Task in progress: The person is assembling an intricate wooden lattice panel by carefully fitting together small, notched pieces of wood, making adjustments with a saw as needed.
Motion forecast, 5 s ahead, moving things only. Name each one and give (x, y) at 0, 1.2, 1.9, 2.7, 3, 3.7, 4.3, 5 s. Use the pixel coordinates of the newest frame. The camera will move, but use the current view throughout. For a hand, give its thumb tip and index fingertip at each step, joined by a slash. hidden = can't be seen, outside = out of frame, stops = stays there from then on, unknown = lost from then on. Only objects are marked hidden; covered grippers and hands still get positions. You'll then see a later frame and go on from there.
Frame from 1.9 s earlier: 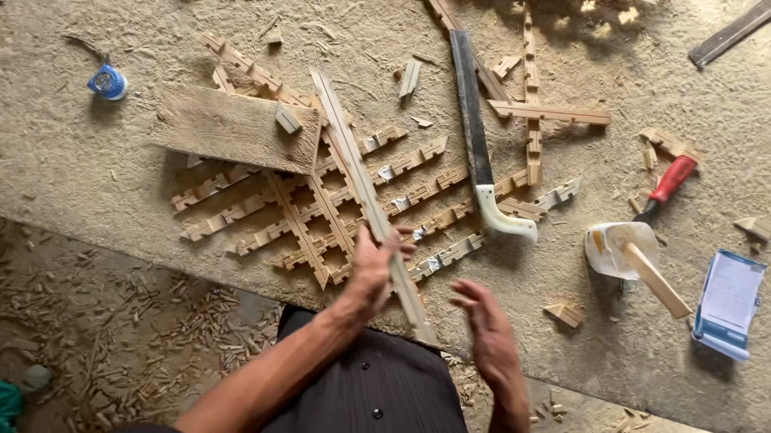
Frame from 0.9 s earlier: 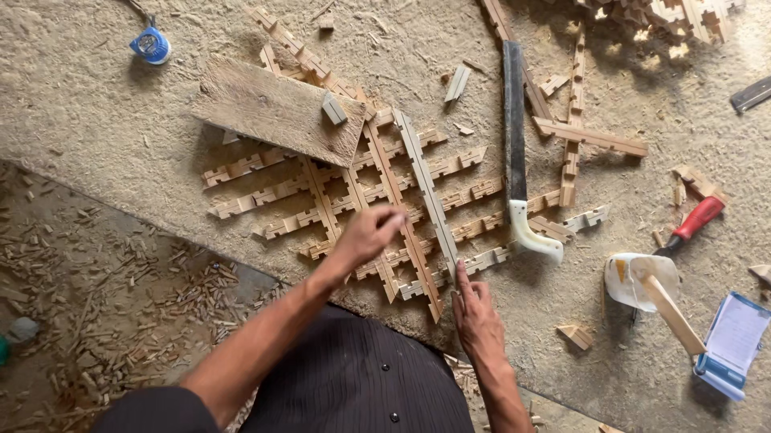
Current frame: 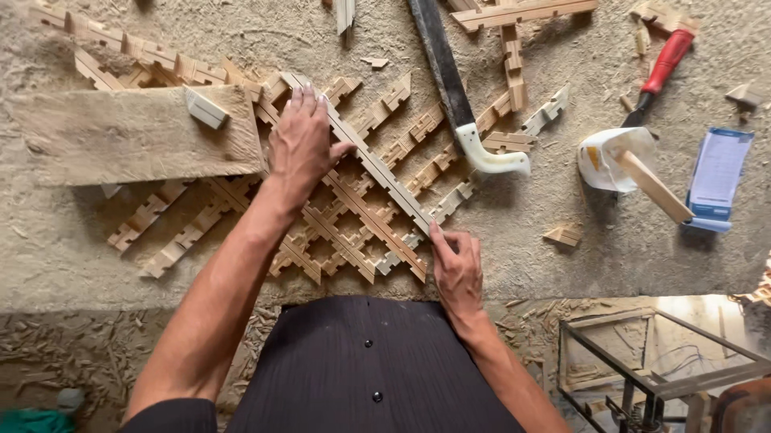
pale grey notched strip: (378, 170) (366, 163) (278, 221) stops
thick wooden plank: (139, 135) (139, 135) (139, 137) (163, 140) (458, 198) (542, 321) (467, 342) (493, 301)
left hand: (351, 146)/(320, 103) (355, 154)/(318, 94) (195, 189)/(147, 69) (194, 176)/(117, 135) (415, 288)/(358, 170) (335, 233)/(304, 175) stops
right hand: (434, 246)/(431, 226) (432, 228)/(399, 194) (385, 288)/(397, 248) (281, 322)/(323, 226) (402, 267)/(430, 235) (451, 283)/(496, 277) (470, 317)/(464, 302) (452, 289)/(483, 280)

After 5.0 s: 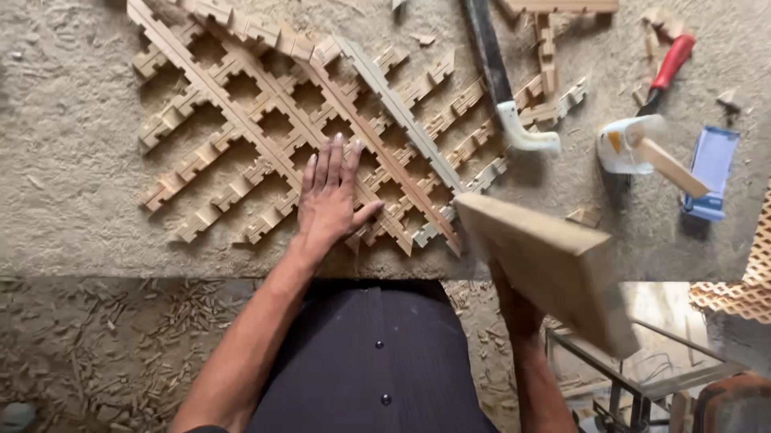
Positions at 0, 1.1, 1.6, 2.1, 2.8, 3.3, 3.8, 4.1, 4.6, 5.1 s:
thick wooden plank: (548, 267) (520, 162) (504, 150) (596, 100) (443, 27) (588, 176) (629, 227) (544, 187) (467, 178) (494, 164)
right hand: (503, 260)/(539, 246) (462, 193)/(507, 164) (450, 184)/(486, 146) (488, 110)/(571, 85) (397, 78)/(420, 96) (507, 204)/(536, 177) (524, 224)/(555, 195) (498, 211)/(525, 187) (458, 209)/(498, 178) (461, 197)/(490, 174)

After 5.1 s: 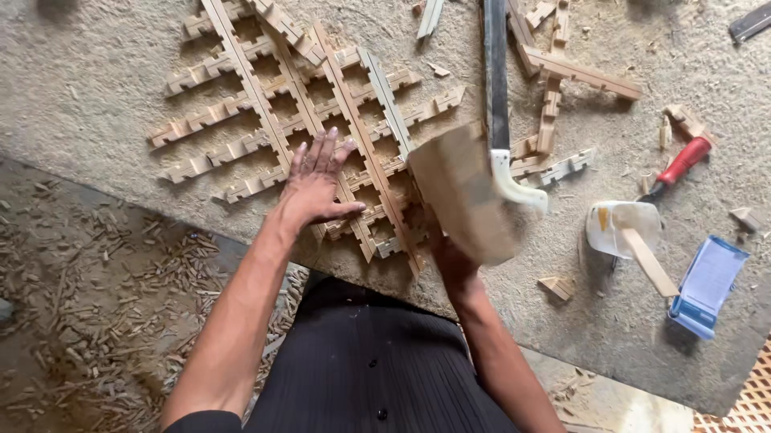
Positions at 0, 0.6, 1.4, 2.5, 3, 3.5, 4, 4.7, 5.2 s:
thick wooden plank: (467, 195) (448, 87) (211, 126) (67, 41) stops
white-handled saw: (498, 102) (498, 102) (498, 102) (498, 102) (498, 102) (498, 102) (498, 102) (564, 66) (582, 66)
medium reddish notched strip: (584, 73) (584, 73) (584, 73) (584, 73) (584, 73) (584, 73) (584, 73) (606, 53) (636, 54)
left hand: (365, 207)/(351, 141) (368, 204)/(353, 138) (220, 188)/(227, 176) (250, 165)/(215, 114) (328, 246)/(326, 167) (334, 244)/(328, 167) (355, 227)/(335, 163) stops
right hand: (423, 213)/(455, 198) (402, 137)/(433, 132) (203, 223)/(228, 170) (375, 266)/(383, 244) (406, 274)/(420, 244) (478, 229)/(502, 197) (486, 183)/(512, 162) (569, 142)/(587, 123) (508, 172)/(558, 142)

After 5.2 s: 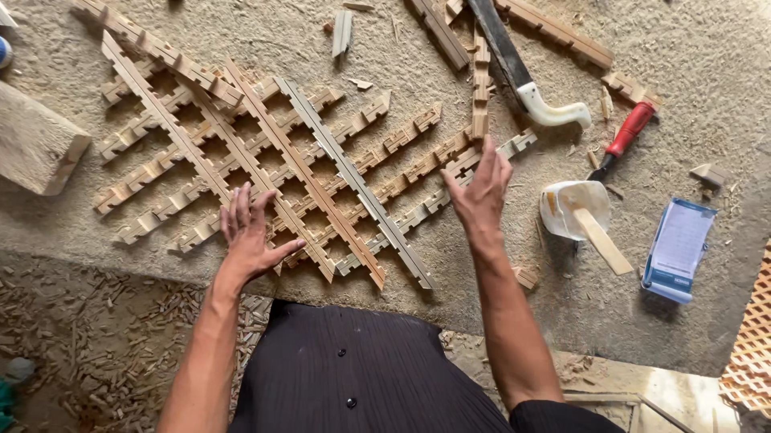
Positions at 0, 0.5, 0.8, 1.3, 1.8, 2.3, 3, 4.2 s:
short notched wood piece: (464, 162) (382, 245) (356, 272) (346, 291) (337, 291) (371, 272) (370, 282) (452, 203)
left hand: (305, 247)/(274, 192) (333, 261)/(322, 217) (350, 285)/(345, 281) (338, 303)/(334, 299) (324, 301)/(322, 299) (329, 276)/(331, 270) (355, 303)/(366, 271) (361, 216)/(365, 204)
right hand: (445, 173)/(487, 135) (394, 249)/(400, 241) (359, 282)/(364, 267) (350, 307)/(357, 308) (342, 299)/(352, 304) (364, 276)/(370, 292) (363, 294)/(367, 274) (387, 259)/(387, 238)

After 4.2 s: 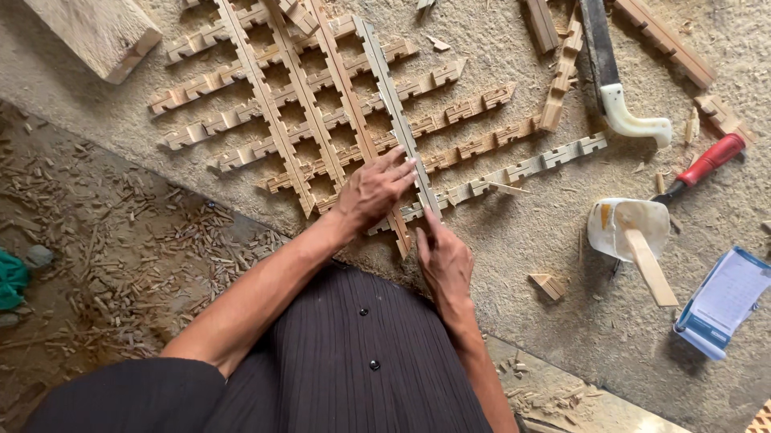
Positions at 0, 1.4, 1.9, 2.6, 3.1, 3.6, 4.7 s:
short notched wood piece: (507, 188) (507, 188) (429, 188) (432, 168) (432, 169) (431, 215) (426, 230)
left hand: (404, 183)/(411, 172) (349, 209)/(355, 186) (384, 204)/(388, 172) (400, 186)/(412, 157) (398, 176)/(409, 155) (397, 178)/(407, 156) (254, 172)/(257, 158)
right hand: (421, 232)/(426, 211) (498, 225)/(532, 191) (431, 191)/(448, 172) (422, 168)/(430, 158) (420, 170)/(428, 157) (406, 203)/(434, 189) (396, 216)/(432, 201)

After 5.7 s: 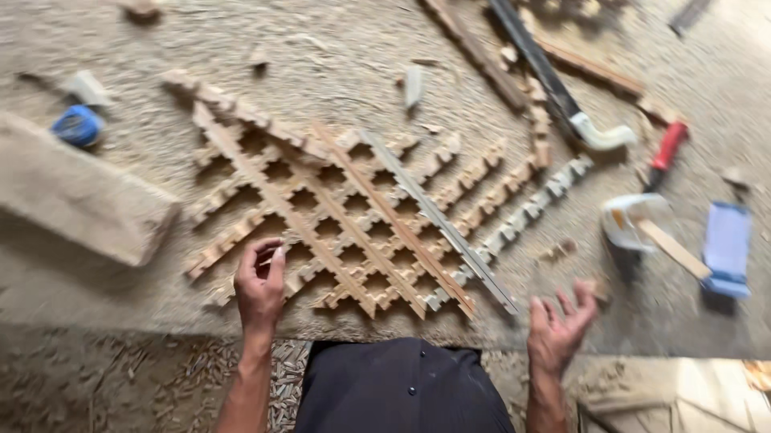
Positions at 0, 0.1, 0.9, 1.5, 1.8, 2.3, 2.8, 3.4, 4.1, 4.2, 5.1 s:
long brown notched strip: (470, 48) (470, 48) (470, 48) (470, 48) (470, 48) (467, 70) (489, 176) (477, 220) (489, 222) (491, 220) (481, 215)
left hand: (279, 251)/(278, 241) (299, 253)/(299, 243) (371, 272)/(358, 234) (374, 266)/(357, 233) stops
right hand: (537, 300)/(578, 286) (533, 303)/(557, 288) (493, 317)/(508, 295) (508, 221)/(513, 199) (505, 110)/(529, 72) (522, 161)/(510, 158) (510, 271)/(489, 253) (524, 301)/(523, 270) (546, 305)/(540, 275) (549, 303)/(542, 276) (536, 302)/(527, 271)

